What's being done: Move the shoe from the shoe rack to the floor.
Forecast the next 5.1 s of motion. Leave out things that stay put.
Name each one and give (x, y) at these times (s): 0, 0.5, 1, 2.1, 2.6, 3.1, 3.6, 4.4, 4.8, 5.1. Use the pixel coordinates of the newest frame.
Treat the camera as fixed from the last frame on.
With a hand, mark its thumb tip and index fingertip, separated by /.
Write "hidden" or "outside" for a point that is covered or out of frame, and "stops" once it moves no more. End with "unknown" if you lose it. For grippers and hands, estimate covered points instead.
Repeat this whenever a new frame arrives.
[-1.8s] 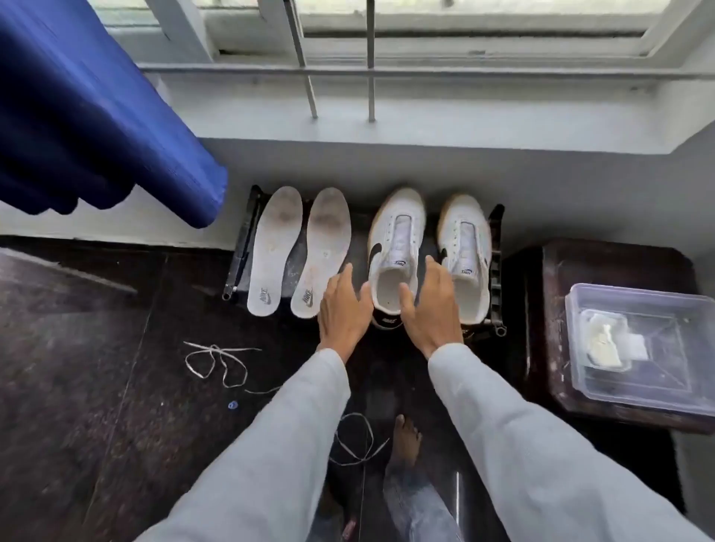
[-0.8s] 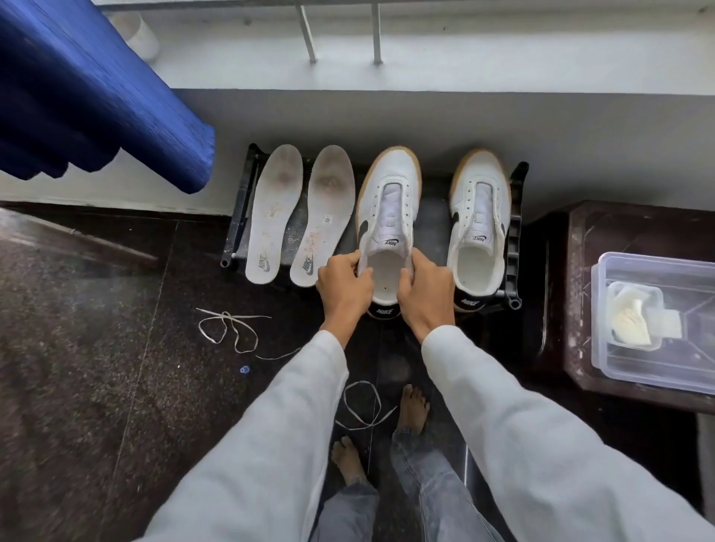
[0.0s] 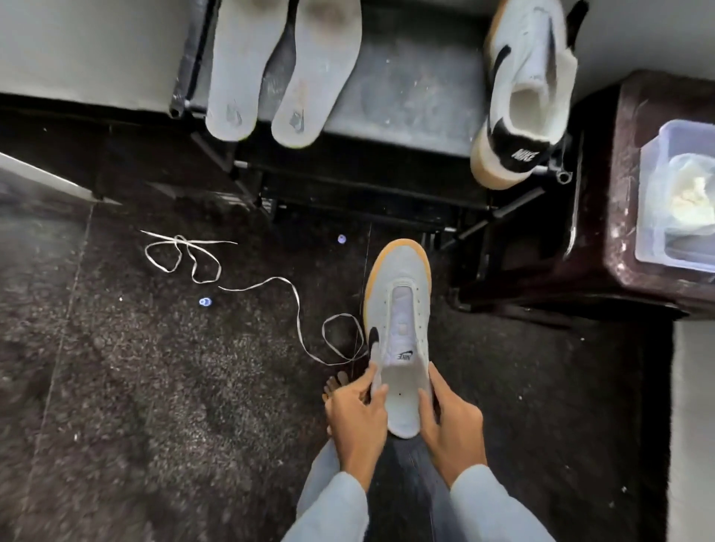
white Nike sneaker: (399, 330) (399, 289) (393, 279) hidden (395, 283) stops
white Nike sneaker: (528, 84) (528, 84) (528, 84) (528, 84) (521, 85) (522, 86) (476, 303) (433, 300) stops
left hand: (385, 384)/(373, 360) (389, 315)/(389, 304) (382, 303)/(378, 290) (501, 131)/(494, 111) (517, 102)/(510, 113) (510, 121)/(508, 95) (459, 376)/(457, 342) (420, 320)/(422, 311) (417, 329)/(417, 317) (418, 336)/(417, 319)
right hand: (419, 390)/(423, 360) (409, 316)/(407, 305) (396, 304)/(399, 294) (608, 141)/(614, 126) (549, 101)/(556, 125) (571, 104)/(570, 142) (511, 340)/(517, 318) (442, 321)/(443, 314) (434, 323)/(433, 318) (434, 333)/(438, 318)

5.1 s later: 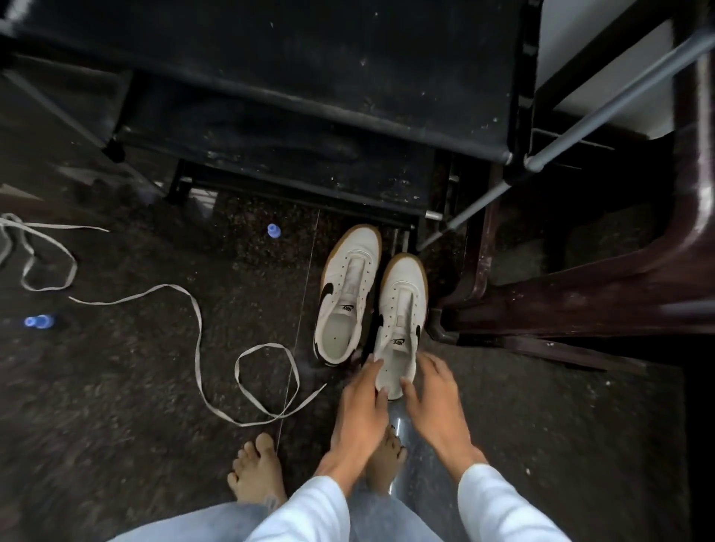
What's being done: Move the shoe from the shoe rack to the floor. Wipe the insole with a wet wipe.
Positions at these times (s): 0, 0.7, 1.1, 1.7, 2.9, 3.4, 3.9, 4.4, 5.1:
left hand: (380, 388)/(380, 357) outside/(627, 319) outside outside unknown

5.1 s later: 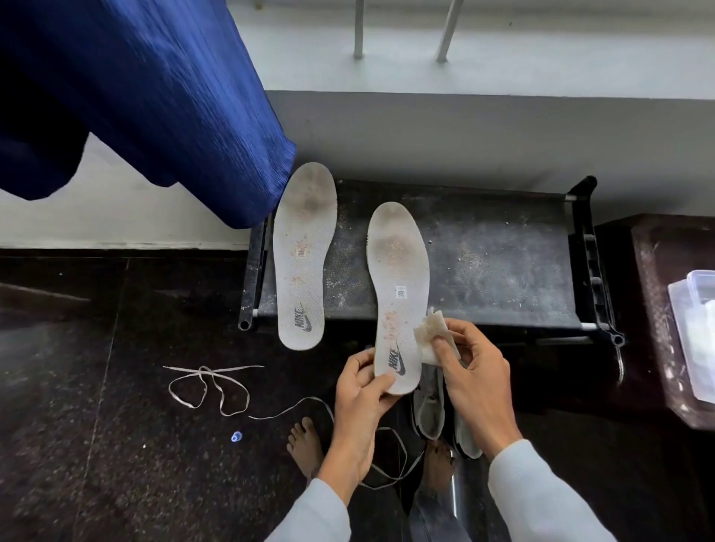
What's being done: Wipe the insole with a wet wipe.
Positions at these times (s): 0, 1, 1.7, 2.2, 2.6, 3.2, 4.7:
grey Nike insole: (399, 295) (410, 301) (419, 297) (423, 303) (424, 305) (418, 307) (403, 328)
crumpled white wet wipe: (433, 336) (384, 361) (429, 279) (410, 283) (458, 225) (445, 219) (446, 219)
left hand: (392, 371)/(387, 352) (385, 347)/(391, 330) (385, 340)/(393, 323) (390, 343)/(400, 328) (384, 347)/(394, 331) (373, 356)/(385, 340) (366, 370)/(374, 353)
right hand: (437, 337)/(431, 323) (414, 368)/(404, 356) (443, 284)/(441, 270) (433, 290)/(432, 278) (477, 220)/(474, 213) (465, 217)/(466, 213) (465, 216)/(460, 212)

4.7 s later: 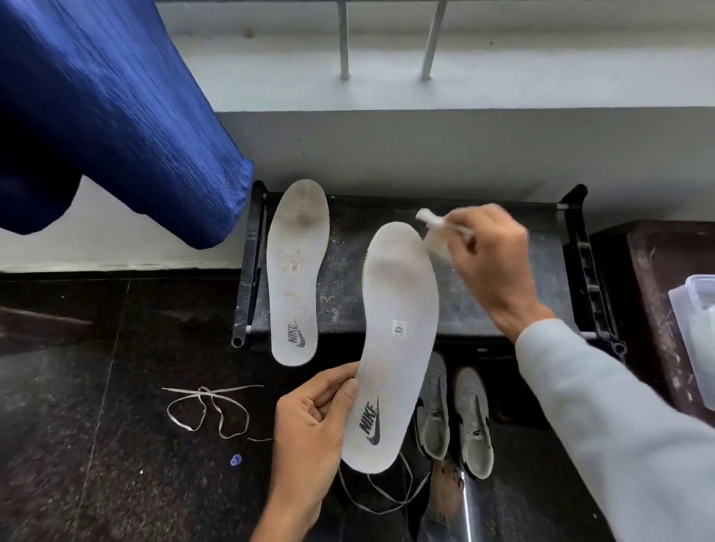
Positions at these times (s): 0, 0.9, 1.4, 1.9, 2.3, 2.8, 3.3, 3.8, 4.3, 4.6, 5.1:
grey Nike insole: (395, 341) (397, 340) (391, 336) (398, 330) (390, 364) (399, 385) (387, 350) (388, 324) (381, 313) (379, 314) (370, 304)
crumpled white wet wipe: (437, 230) (425, 231) (443, 234) (416, 307) (374, 342) (383, 288) (380, 346) (366, 494) (337, 504) (398, 349) (444, 329)
left hand: (358, 384)/(365, 367) (355, 378)/(364, 361) (354, 371)/(361, 354) (371, 349)/(364, 329) (372, 352)/(373, 339) (379, 370)/(382, 359) (367, 347)/(366, 336) (367, 323)/(360, 313) (363, 315)/(354, 304) (362, 315)/(356, 303) (352, 302)/(341, 292)
right hand: (453, 226)/(449, 223) (443, 224)/(435, 225) (460, 232)/(452, 217) (422, 306)/(417, 301) (406, 349)/(392, 334) (412, 290)/(398, 290) (400, 346)/(397, 342) (403, 485)/(373, 492) (369, 519)/(335, 515) (410, 357)/(400, 344) (443, 338)/(431, 339)

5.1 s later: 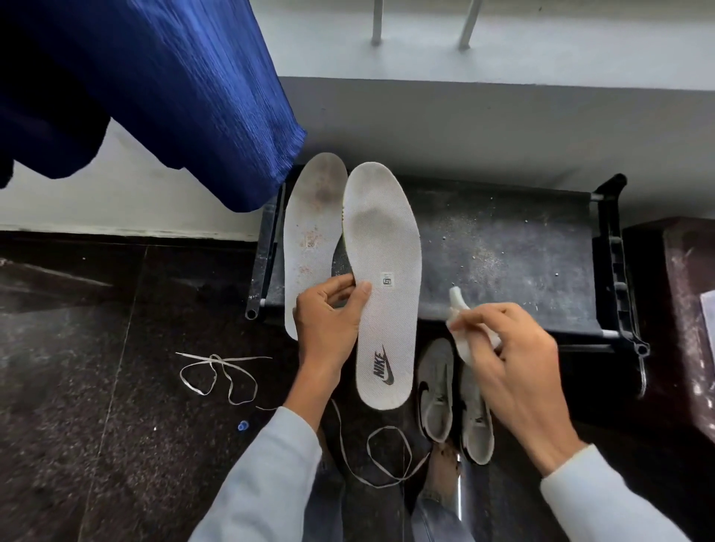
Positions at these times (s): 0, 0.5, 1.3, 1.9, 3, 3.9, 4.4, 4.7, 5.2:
grey Nike insole: (385, 285) (384, 264) (388, 240) stops
grey Nike insole: (312, 240) (312, 240) (312, 240) (312, 245) (373, 265) (476, 313) (470, 326) (466, 329) (464, 322)
crumpled white wet wipe: (463, 316) (434, 294) (439, 265) (359, 284) (346, 310) (455, 314) (436, 298) (553, 198) (588, 198)
left hand: (369, 282)/(358, 271) (363, 256)/(360, 250) (281, 271)/(285, 266) (278, 266)/(279, 256) (342, 283)/(340, 271) (438, 334)/(439, 318) (434, 339)/(435, 325) (427, 348)/(426, 332) (423, 344)/(423, 328)
right hand: (461, 325)/(449, 325) (407, 273)/(404, 283) (421, 263)/(432, 256) (349, 297)/(348, 283) (368, 325)/(361, 304) (473, 312)/(466, 297) (455, 300)/(450, 285) (573, 190)/(571, 182) (608, 193)/(601, 187)

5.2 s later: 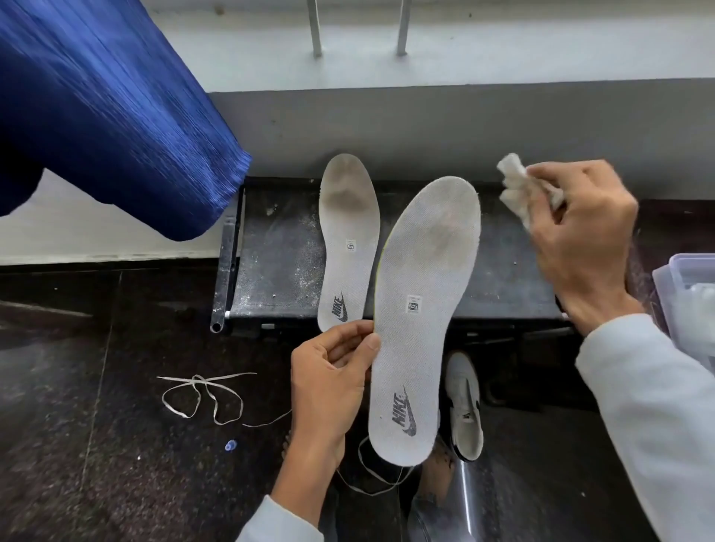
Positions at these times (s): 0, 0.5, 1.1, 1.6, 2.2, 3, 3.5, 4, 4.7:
grey Nike insole: (417, 315) (425, 320) (421, 331) (419, 339) (411, 337) (419, 341) (417, 330) (400, 305) (392, 294)
crumpled white wet wipe: (520, 187) (518, 196) (407, 276) (415, 238) (429, 295) (440, 247) (475, 203) (404, 453) (397, 333)
left hand: (379, 340)/(376, 324) (387, 344)/(386, 327) (387, 350)/(384, 334) (387, 358)/(384, 342) (377, 356)/(375, 340) (386, 355)/(383, 339) (383, 349)/(380, 334) (370, 329)/(366, 317) (363, 321)/(358, 307)
right hand: (534, 181)/(531, 175) (534, 183)/(529, 180) (428, 275)/(419, 261) (455, 243)/(439, 225) (458, 285)/(439, 279) (460, 243)/(452, 229) (493, 202)/(493, 181) (435, 429)/(394, 427) (417, 328)/(408, 312)

